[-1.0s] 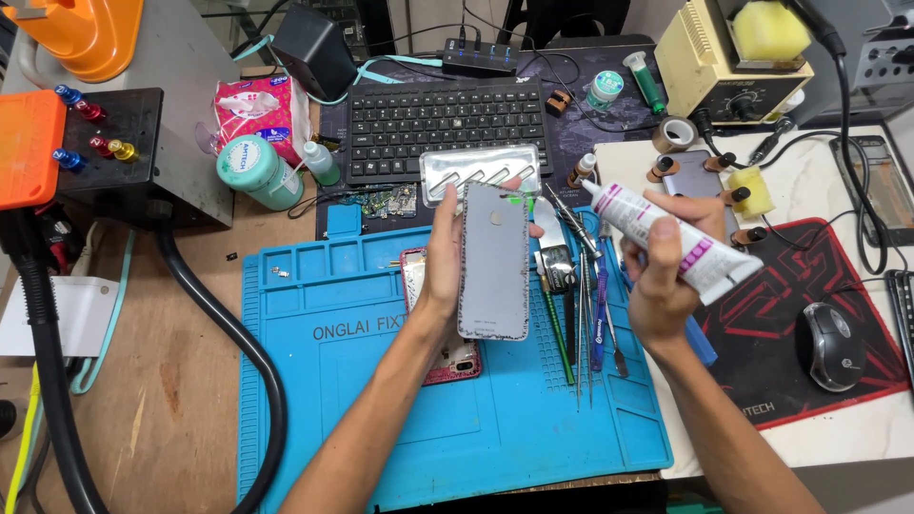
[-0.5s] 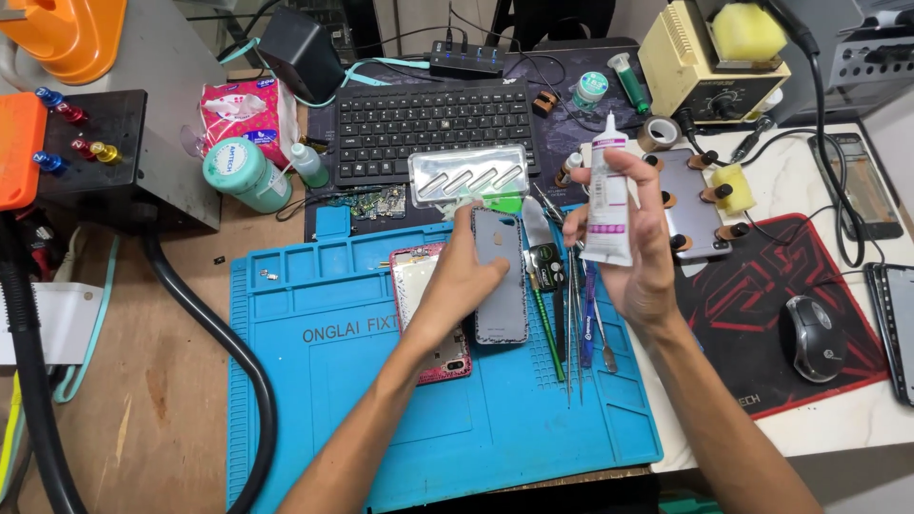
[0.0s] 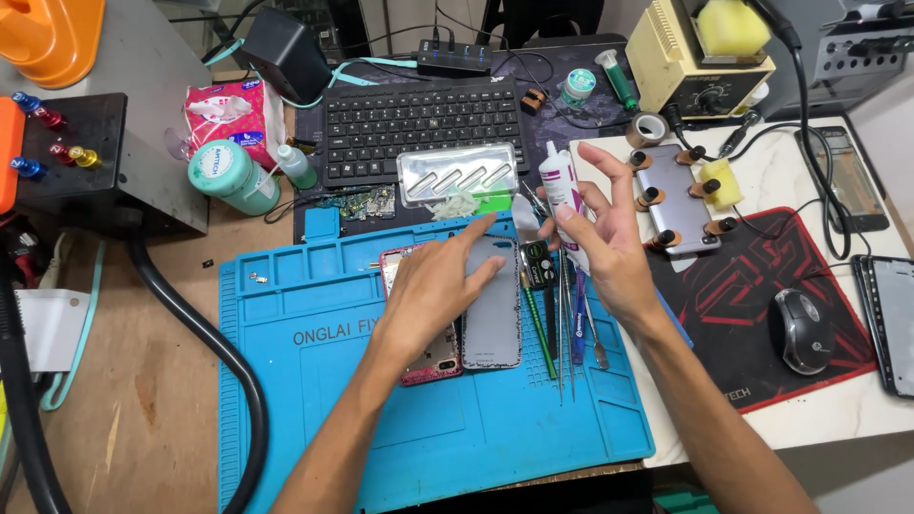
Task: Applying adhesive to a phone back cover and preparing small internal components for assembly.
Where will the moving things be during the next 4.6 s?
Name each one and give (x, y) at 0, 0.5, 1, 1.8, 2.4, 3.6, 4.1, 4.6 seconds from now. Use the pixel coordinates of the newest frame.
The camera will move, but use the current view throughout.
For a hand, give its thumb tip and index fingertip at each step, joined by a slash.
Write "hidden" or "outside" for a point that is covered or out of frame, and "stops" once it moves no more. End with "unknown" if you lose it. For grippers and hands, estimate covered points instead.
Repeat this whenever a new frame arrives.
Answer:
white and purple adhesive tube: (566, 207) (475, 236) (355, 195) (357, 183) (427, 215) (462, 244) stops
small black tube cap: hidden hidden hidden hidden (492, 191) (535, 226) stops
left hand: (498, 262)/(492, 222) (478, 199)/(489, 197) (376, 167)/(378, 177) (381, 201)/(373, 174) (462, 218)/(440, 220) (484, 239)/(463, 238) stops
right hand: (564, 208)/(583, 149) (480, 236)/(483, 194) (448, 237)/(465, 238) (436, 245)/(456, 251) (495, 189)/(496, 178) (533, 230)/(545, 214) stops

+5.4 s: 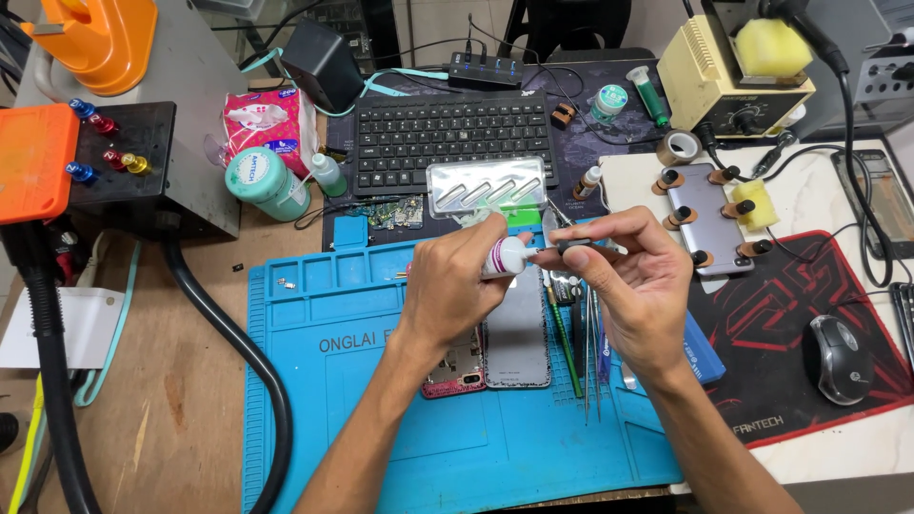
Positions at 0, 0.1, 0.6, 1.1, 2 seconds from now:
small black tube cap: (574, 244) (574, 243) (570, 238) (535, 252) hidden
left hand: (517, 252)/(501, 251) (516, 253)/(501, 251) (511, 254)/(503, 248) (507, 258)/(501, 245) (478, 276)/(492, 251)
right hand: (571, 250)/(585, 236) (570, 249)/(583, 236) (568, 245)/(575, 228) (531, 256)/(537, 240) (532, 249)/(543, 295)

